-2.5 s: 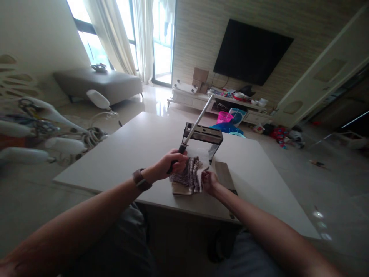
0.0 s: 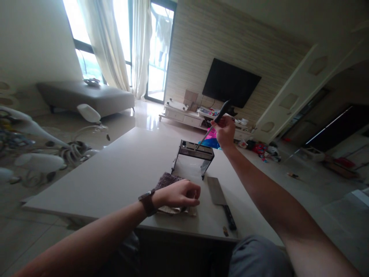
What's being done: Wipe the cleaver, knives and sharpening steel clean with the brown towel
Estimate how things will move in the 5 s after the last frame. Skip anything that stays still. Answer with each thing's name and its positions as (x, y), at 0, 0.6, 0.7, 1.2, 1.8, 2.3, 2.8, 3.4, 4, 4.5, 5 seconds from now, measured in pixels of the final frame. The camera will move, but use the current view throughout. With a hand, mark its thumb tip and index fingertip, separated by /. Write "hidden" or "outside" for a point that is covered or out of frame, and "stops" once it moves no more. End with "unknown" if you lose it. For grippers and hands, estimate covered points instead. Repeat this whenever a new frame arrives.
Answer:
black-handled sharpening steel: (212, 127) (213, 123) (213, 123) (205, 131) (196, 150) stops
black-handled cleaver: (220, 200) (220, 200) (220, 200) (220, 200) (220, 200) (220, 200) (223, 199) (254, 188) (245, 134) (221, 137) (211, 141)
left hand: (201, 205)/(196, 203) (197, 205)/(192, 203) (197, 205)/(192, 203) (196, 206)/(193, 204) (196, 207)/(192, 204) (197, 208)/(193, 206) (201, 208)/(197, 206) (200, 201)/(194, 200) (195, 197)/(191, 198) (188, 196)/(184, 197) (188, 196)/(185, 198)
right hand: (211, 120)/(216, 120) (213, 115)/(217, 116) (213, 114)/(217, 116) (203, 123)/(207, 125) (197, 144)/(198, 143) (213, 159)/(216, 160) (228, 222)/(232, 224) (257, 177)/(259, 175) (242, 117)/(249, 110) (220, 122)/(225, 115) (211, 128)/(212, 123)

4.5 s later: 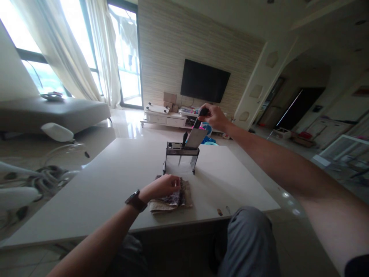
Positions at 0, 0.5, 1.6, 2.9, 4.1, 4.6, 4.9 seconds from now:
black-handled cleaver: (197, 132) (192, 138) (188, 152) stops
left hand: (180, 188)/(178, 190) (181, 188)/(178, 191) (182, 188)/(178, 190) (183, 188)/(179, 191) (176, 174)/(178, 175) (175, 177)/(176, 177) (174, 177)/(174, 176)
right hand: (195, 120)/(199, 114) (190, 126)/(190, 122) (189, 139)/(192, 135) (188, 137)/(191, 136) (205, 175)/(203, 175) (208, 176)/(205, 176) (206, 178)/(205, 179)

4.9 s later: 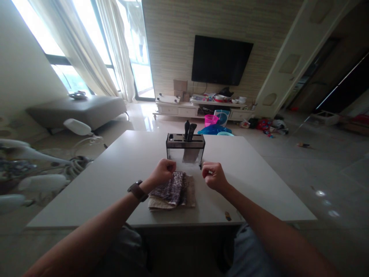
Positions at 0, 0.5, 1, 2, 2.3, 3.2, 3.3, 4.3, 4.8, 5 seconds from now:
brown towel: (171, 191) (171, 191) (171, 191) (171, 191) (171, 191) (179, 187) (177, 188) (170, 191) (167, 194) (167, 193)
left hand: (168, 175)/(169, 175) (168, 174)/(169, 173) (168, 175)/(171, 173) (165, 173)/(168, 172) (159, 172)/(161, 170) (153, 173)/(158, 172) (157, 183)/(157, 183) (156, 202)/(155, 204) (152, 196)/(147, 192) (152, 197)/(147, 194)
right hand: (208, 178)/(206, 180) (206, 179)/(200, 181) (205, 180)/(199, 183) (201, 169)/(197, 169) (183, 184)/(187, 188) (191, 185)/(191, 188) (191, 185)/(191, 187) (176, 217)/(180, 198) (192, 156)/(193, 153) (188, 128)/(189, 122)

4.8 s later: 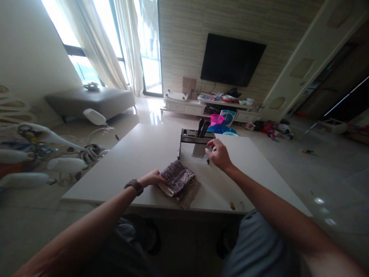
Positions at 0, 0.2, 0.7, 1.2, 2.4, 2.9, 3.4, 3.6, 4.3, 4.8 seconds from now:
black-handled sharpening steel: (198, 135) (198, 135) (198, 134) (206, 112) (180, 138) (176, 168) (175, 160) (186, 173) (183, 163) (190, 163)
brown towel: (179, 182) (179, 182) (173, 179) (176, 179) hidden hidden (169, 154) (180, 152) (168, 143) (191, 160)
left hand: (168, 182)/(163, 178) (168, 183)/(164, 180) (161, 165)/(165, 167) (169, 173)/(169, 169) unknown
right hand: (206, 149)/(208, 147) (204, 125)/(206, 120) (197, 125)/(201, 122) (210, 84)/(214, 82) (211, 119)/(211, 110) (197, 183)/(194, 180) (184, 173)/(187, 176) (187, 178)/(189, 181) (196, 175)/(198, 181) (197, 171)/(199, 181)

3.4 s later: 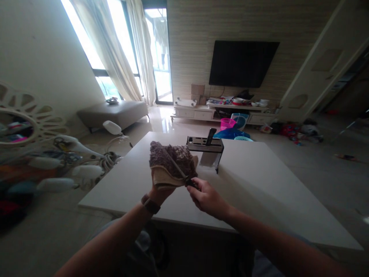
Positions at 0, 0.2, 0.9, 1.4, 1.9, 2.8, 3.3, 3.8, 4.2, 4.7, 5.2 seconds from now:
black-handled sharpening steel: (179, 170) (191, 184) (189, 173) (195, 174) (195, 177) (199, 175) (191, 173) (190, 173) (188, 176) (189, 166) (192, 176)
brown towel: (172, 164) (184, 162) (173, 152) (197, 170) (194, 168) (190, 163) (172, 153) (185, 161) (175, 154) (175, 157) (186, 158)
left hand: (162, 158)/(174, 155) (178, 154)/(188, 154) (164, 143)/(175, 140) (197, 166)/(199, 165) unknown
right hand: (186, 187)/(189, 191) (190, 192)/(192, 196) (200, 189)/(202, 196) (201, 184)/(204, 195) (201, 188)/(202, 193) (204, 186)/(206, 187) (206, 187)/(208, 191) (201, 190)/(202, 192) (201, 192)/(201, 193) (205, 186)/(202, 191) (201, 194)/(200, 196)

